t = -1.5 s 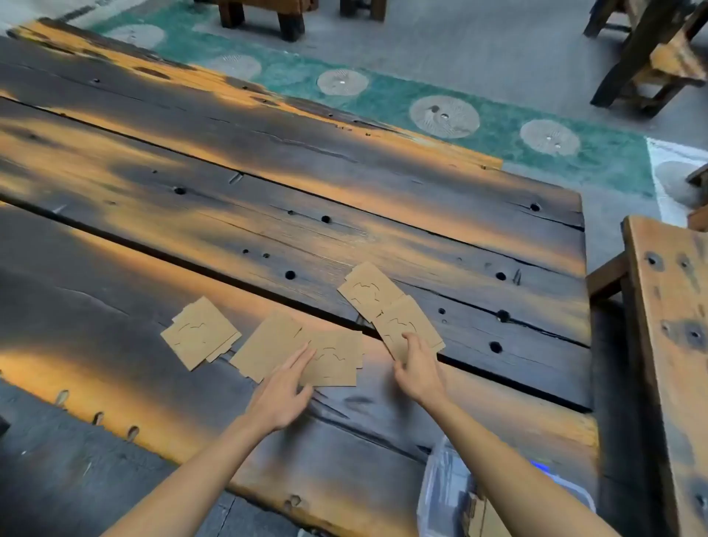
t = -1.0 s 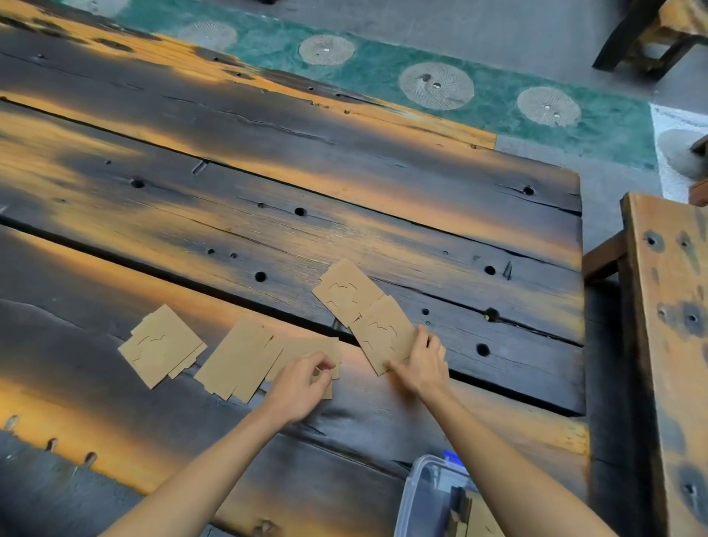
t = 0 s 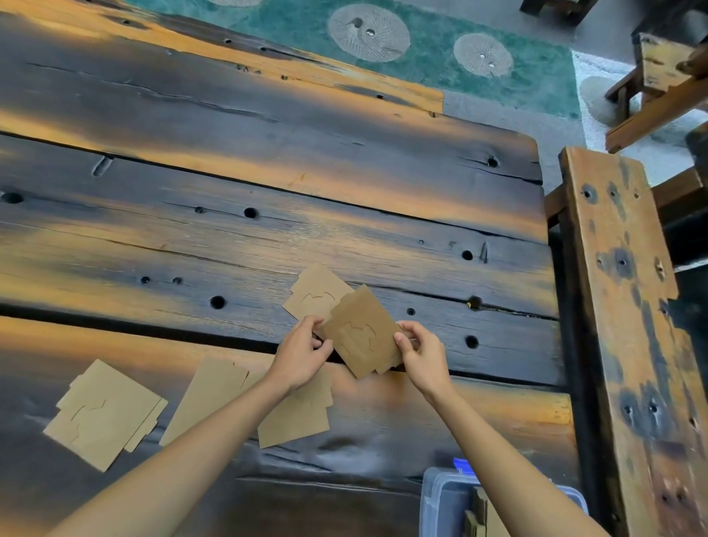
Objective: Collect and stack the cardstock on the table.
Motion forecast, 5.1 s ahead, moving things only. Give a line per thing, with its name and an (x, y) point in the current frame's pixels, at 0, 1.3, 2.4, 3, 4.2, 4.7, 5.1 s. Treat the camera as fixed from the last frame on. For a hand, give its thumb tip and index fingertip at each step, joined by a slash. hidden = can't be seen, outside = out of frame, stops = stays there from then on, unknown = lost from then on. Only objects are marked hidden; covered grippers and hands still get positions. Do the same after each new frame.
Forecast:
brown cardstock piece: (362, 331) (326, 320) (297, 396) (290, 407) (306, 434) (269, 451) (220, 464)
left hand: (329, 341)/(323, 318) (308, 341)/(287, 316) (281, 421)/(264, 421) (283, 434)/(256, 427) (261, 443)/(275, 435) (251, 458)/(256, 441) (207, 471)/(214, 452)
right hand: (400, 336)/(391, 330) (353, 313)/(347, 314) (321, 380)/(316, 361) (308, 387)/(311, 363) (322, 424)/(310, 402) (288, 442)/(281, 420) (249, 426)/(246, 431)

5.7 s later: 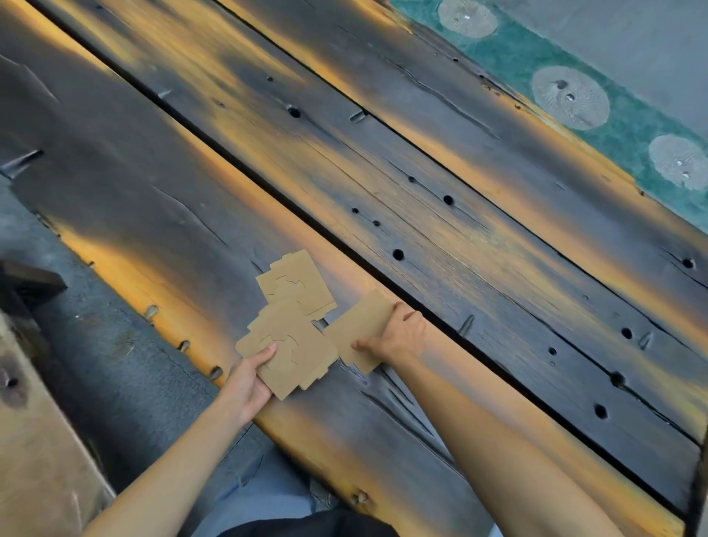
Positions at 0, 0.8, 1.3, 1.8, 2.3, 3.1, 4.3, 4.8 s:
brown cardstock piece: (288, 349) (294, 342) (310, 344) (334, 331) (322, 324) (320, 325) (298, 292) (317, 292)
brown cardstock piece: (364, 330) (373, 313) hidden hidden hidden hidden hidden hidden
left hand: (278, 349)/(283, 337) (285, 338)/(290, 329) (304, 330)/(319, 318) (305, 326)/(319, 318) (303, 318)/(315, 311) (293, 332)/(282, 316) (276, 279)/(265, 273) (301, 275)/(312, 269)
right hand: (350, 344)/(399, 310) (389, 296)/(397, 290) (315, 319)/(311, 298) (291, 344)/(304, 305) (345, 320)/(365, 308) (330, 336)/(367, 298) (316, 304)/(334, 299) (351, 298)/(345, 297)

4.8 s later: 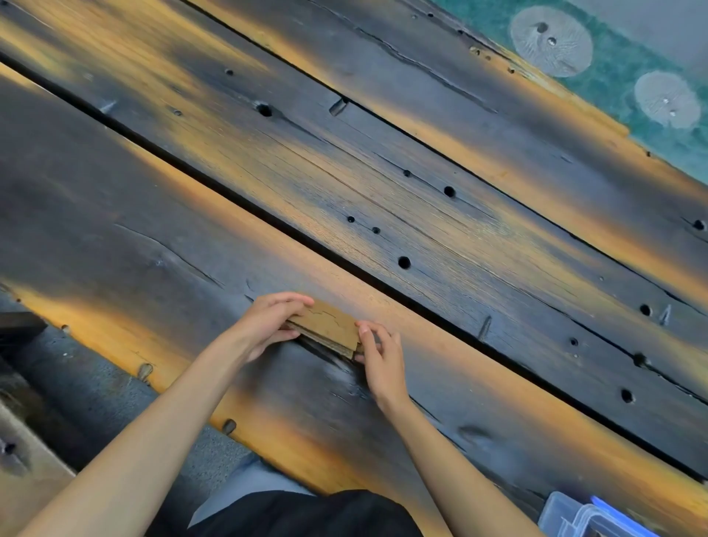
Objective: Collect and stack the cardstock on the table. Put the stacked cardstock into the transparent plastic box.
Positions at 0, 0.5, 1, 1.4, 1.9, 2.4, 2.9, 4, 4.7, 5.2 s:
brown cardstock piece: (325, 327) (340, 314) (346, 320) (343, 326) (340, 328) (353, 334) (358, 351) (467, 409) (544, 493) outside
left hand: (305, 311)/(316, 302) (303, 305)/(321, 303) (308, 308)/(326, 315) (321, 315)/(326, 321) (321, 313)/(322, 317) (338, 327)/(337, 317) (349, 350)/(343, 315) (490, 435)/(487, 422) outside/(598, 528) outside
right hand: (364, 327)/(355, 324) (388, 313)/(369, 322) (392, 318)/(371, 327) (391, 319)/(369, 323) (391, 323)/(368, 324) (405, 337)/(385, 330) (410, 375)/(402, 359) (533, 447)/(528, 430) outside outside

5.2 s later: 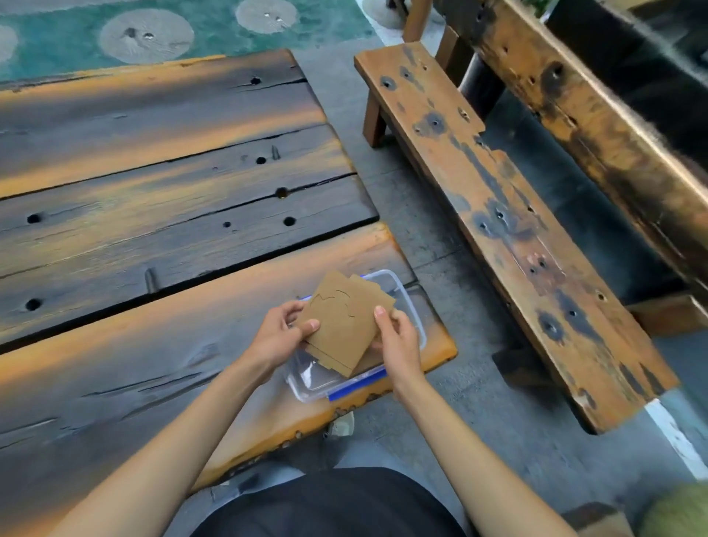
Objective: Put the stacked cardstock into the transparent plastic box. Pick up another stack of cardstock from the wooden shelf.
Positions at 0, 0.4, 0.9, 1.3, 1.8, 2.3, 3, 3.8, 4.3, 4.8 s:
brown cardstock piece: (344, 322) (362, 338) (362, 340) (360, 339) (364, 335) (373, 335) (378, 321) (378, 321) hidden hidden
left hand: (315, 323)/(316, 310) (348, 322)/(354, 311) (349, 321)/(347, 304) (355, 321)/(347, 309) (356, 332)/(349, 302) (357, 338)/(350, 316) (421, 417)/(439, 373) outside outside unknown
right hand: (380, 309)/(375, 310) (435, 312)/(431, 311) (418, 316)/(409, 315) (418, 315)/(409, 312) (447, 330)/(444, 324) (431, 404)/(431, 393) (477, 497)/(489, 482) outside outside unknown

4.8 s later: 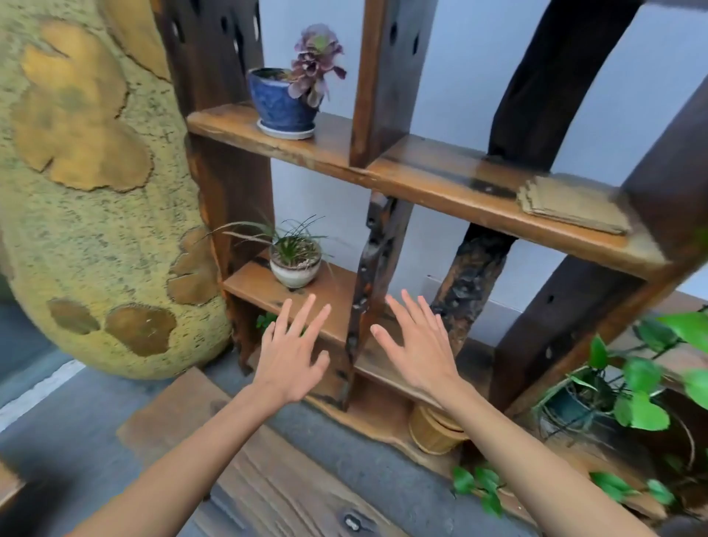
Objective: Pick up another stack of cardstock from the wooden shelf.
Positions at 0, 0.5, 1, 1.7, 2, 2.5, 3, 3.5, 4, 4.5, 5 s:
stack of brown cardstock: (573, 204) (573, 204) (573, 204) (563, 197) (559, 183) (545, 164) (544, 168) (544, 169) (543, 171) (569, 170) (574, 189)
left hand: (325, 353)/(326, 305) (403, 241)/(415, 202) (488, 182)/(492, 176) (538, 174)/(520, 174) (522, 185)/(526, 177) (507, 174)/(515, 143) (508, 136)/(527, 152) (502, 132)/(522, 158) (495, 141)/(516, 164) (552, 137)/(543, 164) (548, 179)/(542, 171)
right hand: (376, 325)/(388, 295) (465, 252)/(473, 232) (628, 198)/(646, 209) (594, 217)/(617, 220) (582, 215)/(595, 210) (603, 155)/(566, 163) (608, 166)/(573, 168) (617, 164)/(565, 181) (612, 171)/(565, 188) (650, 170)/(593, 186) (657, 190)/(612, 194)

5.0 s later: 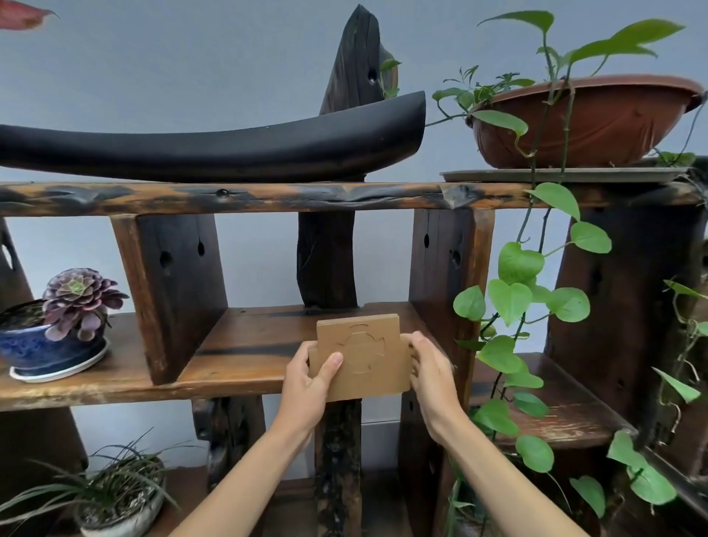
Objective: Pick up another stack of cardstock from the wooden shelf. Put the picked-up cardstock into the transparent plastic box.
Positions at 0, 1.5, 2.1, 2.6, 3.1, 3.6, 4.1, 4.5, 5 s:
stack of brown cardstock: (361, 358) outside outside outside hidden hidden hidden hidden hidden
left hand: (341, 352)/(335, 343) outside outside outside unknown
right hand: (414, 334)/(392, 341) outside outside unknown

